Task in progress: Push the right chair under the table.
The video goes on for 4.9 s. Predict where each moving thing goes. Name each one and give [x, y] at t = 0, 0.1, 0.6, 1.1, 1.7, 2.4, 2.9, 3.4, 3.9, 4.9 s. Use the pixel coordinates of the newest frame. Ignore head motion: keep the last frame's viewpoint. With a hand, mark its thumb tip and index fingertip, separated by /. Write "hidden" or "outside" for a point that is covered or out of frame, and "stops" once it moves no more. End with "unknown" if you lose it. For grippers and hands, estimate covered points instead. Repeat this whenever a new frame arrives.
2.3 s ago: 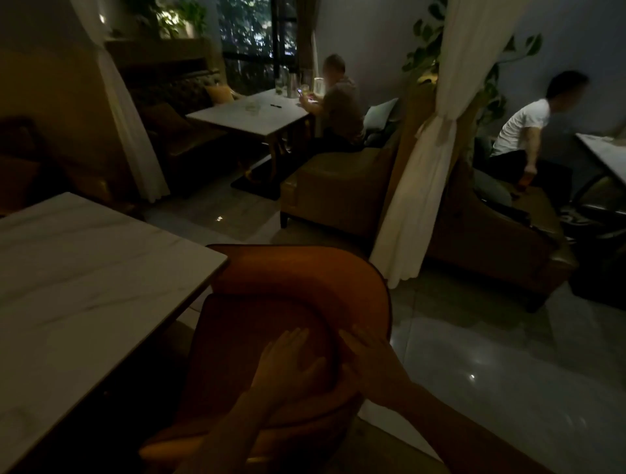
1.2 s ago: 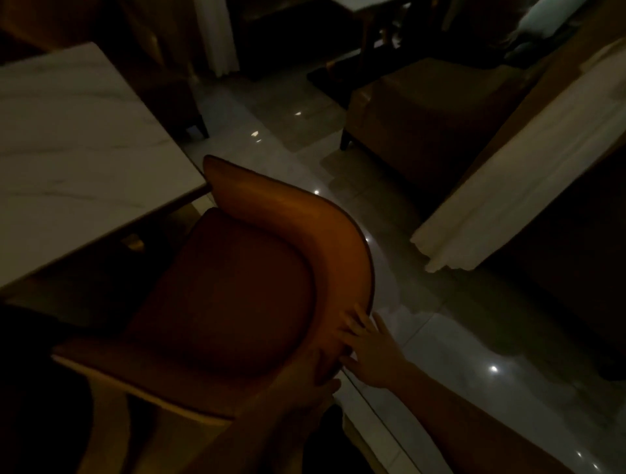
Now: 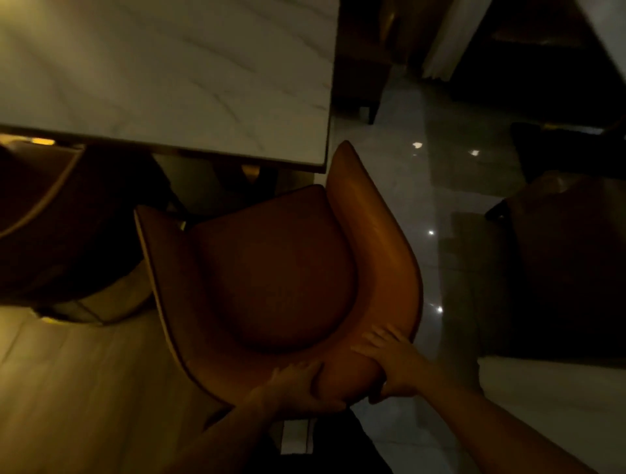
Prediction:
orange leather armchair: [279, 283] [285, 286] [294, 284] [296, 283] [298, 278] [290, 310] [292, 311] [264, 295] [263, 290] [284, 312]
left hand: [343, 402]/[323, 355] [345, 403]/[321, 357] [344, 414]/[321, 358] [346, 410]/[322, 364] [349, 404]/[325, 374] [377, 446]/[344, 413] [371, 457]/[341, 418] [300, 435]/[276, 395] [330, 428]/[300, 372] outside/[301, 436]
right hand: [370, 401]/[350, 342] [371, 400]/[349, 341] [376, 392]/[345, 343] [372, 393]/[346, 348] [370, 388]/[347, 352] [394, 416]/[363, 383] [395, 416]/[356, 378] [327, 415]/[308, 377] [340, 414]/[310, 370] [362, 449]/[346, 396]

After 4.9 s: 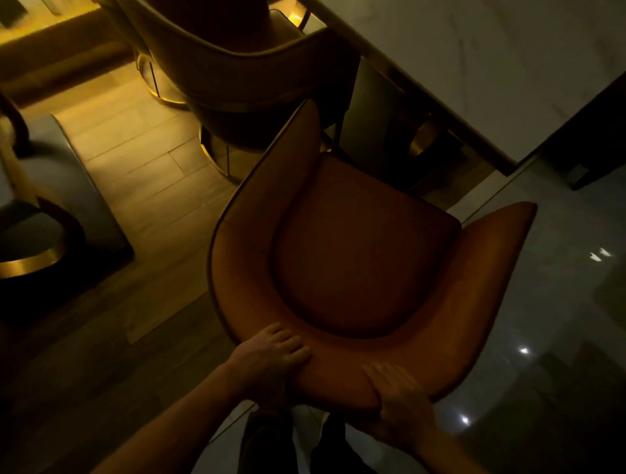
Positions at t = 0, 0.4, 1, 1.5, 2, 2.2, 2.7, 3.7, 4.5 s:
orange leather armchair: [354, 269] [358, 229] [352, 193] [334, 173] [321, 173] [317, 174] [313, 177] [335, 144] [339, 144]
left hand: [294, 395]/[308, 354] [294, 333]/[302, 301] [273, 271]/[288, 242] [252, 234]/[270, 212] [252, 234]/[274, 208] [252, 234]/[275, 205] [250, 238]/[271, 212] [263, 190]/[281, 172] [262, 193]/[282, 171]
right hand: [346, 414]/[364, 366] [332, 354]/[353, 318] [301, 288]/[327, 266] [279, 258]/[311, 242] [277, 251]/[309, 236] [275, 248]/[307, 235] [273, 256]/[306, 246] [287, 216]/[315, 204] [288, 215]/[318, 205]

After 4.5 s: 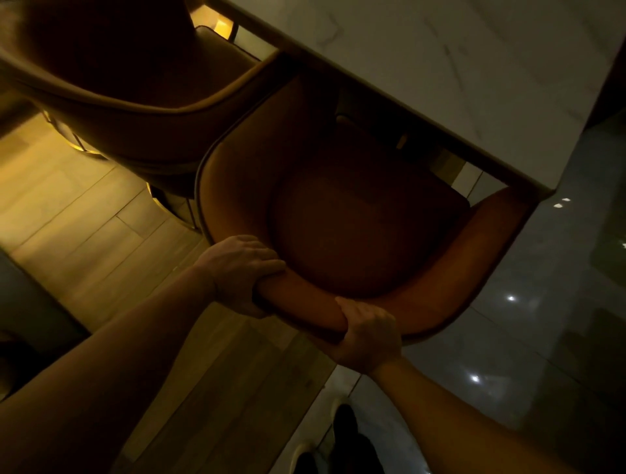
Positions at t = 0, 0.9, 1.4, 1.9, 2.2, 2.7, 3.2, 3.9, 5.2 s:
orange leather armchair: [350, 221] [363, 206] [331, 201] [328, 203] [322, 208] [309, 222] [318, 217] [334, 202] [325, 207]
left hand: [271, 316]/[285, 269] [272, 315]/[287, 274] [253, 305]/[287, 264] [243, 281]/[273, 252] [248, 277]/[265, 260] [228, 307]/[251, 295] [237, 304]/[261, 277] [256, 279]/[283, 249] [257, 287]/[269, 265]
right hand: [311, 333]/[339, 297] [309, 333]/[336, 305] [299, 327]/[331, 293] [285, 320]/[306, 276] [279, 318]/[304, 276] [270, 357]/[292, 309] [265, 354]/[286, 318] [292, 321]/[309, 274] [287, 325]/[307, 276]

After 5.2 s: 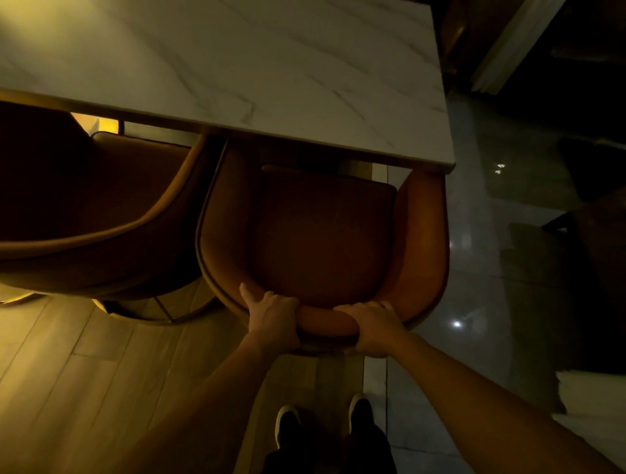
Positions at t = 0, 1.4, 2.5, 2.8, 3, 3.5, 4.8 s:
orange leather armchair: [322, 244] [325, 231] [322, 247] [322, 247] [321, 251] [321, 261] [340, 221]
left hand: [302, 333]/[300, 310] [313, 336]/[321, 300] [314, 333]/[310, 294] [329, 344]/[309, 297] [320, 345]/[310, 300] [255, 357]/[261, 361] [256, 304]/[258, 321]
right hand: [341, 350]/[332, 304] [358, 349]/[341, 297] [363, 344]/[362, 301] [360, 352]/[365, 307] [360, 357]/[362, 325] [333, 337]/[335, 331] [296, 333]/[278, 296]

